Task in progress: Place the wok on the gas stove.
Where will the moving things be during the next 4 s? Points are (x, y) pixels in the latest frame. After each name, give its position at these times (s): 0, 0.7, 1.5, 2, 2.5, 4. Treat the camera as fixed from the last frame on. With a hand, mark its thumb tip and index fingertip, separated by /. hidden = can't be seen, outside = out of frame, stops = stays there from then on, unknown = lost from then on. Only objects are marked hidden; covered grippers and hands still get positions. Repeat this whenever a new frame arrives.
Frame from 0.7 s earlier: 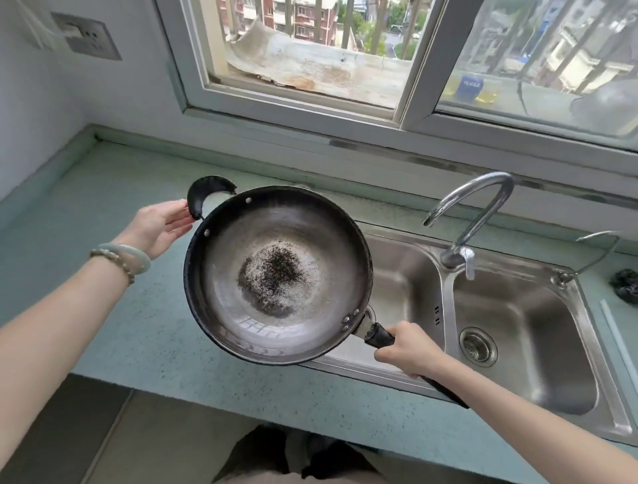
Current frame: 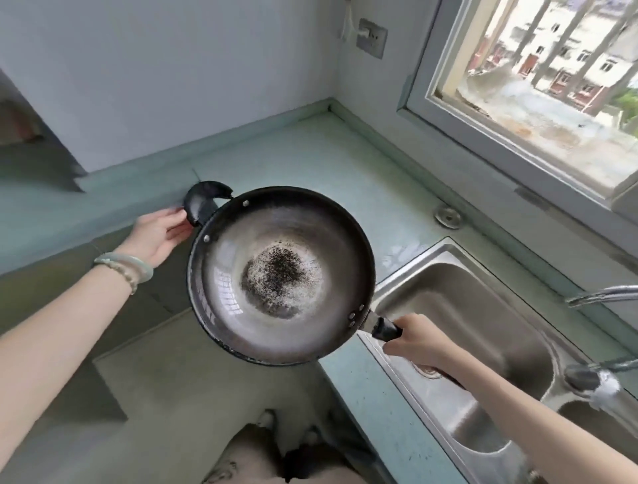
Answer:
black wok with long handle: (281, 275) outside outside outside outside outside
left hand: (185, 216)/(196, 212) outside outside outside outside outside
right hand: (391, 350)/(403, 348) (182, 343)/(189, 335) outside outside outside outside

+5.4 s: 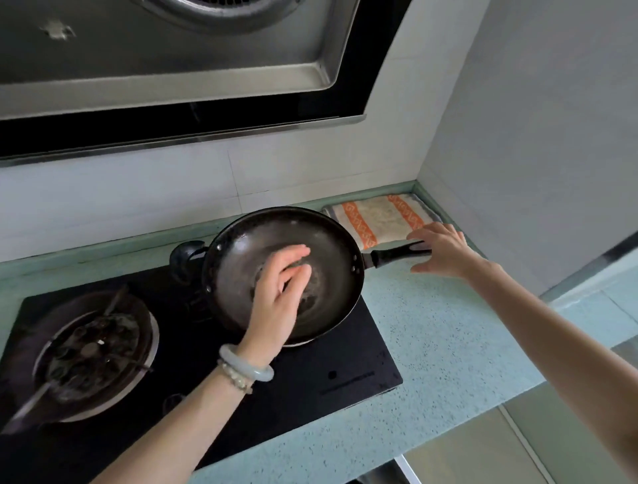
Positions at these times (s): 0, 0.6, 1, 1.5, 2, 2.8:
black wok with long handle: (283, 275) (282, 277) (292, 275) (297, 279) (299, 286) (289, 287)
left hand: (307, 269)/(311, 252) (395, 255)/(394, 256) (390, 251)/(394, 256) (402, 274)/(404, 277) (390, 322)/(393, 326) (333, 356)/(337, 361)
right hand: (411, 270)/(407, 236) (413, 265)/(405, 244) (404, 260)/(418, 256) (420, 286)/(432, 283) (407, 348)/(423, 353) (337, 399)/(346, 406)

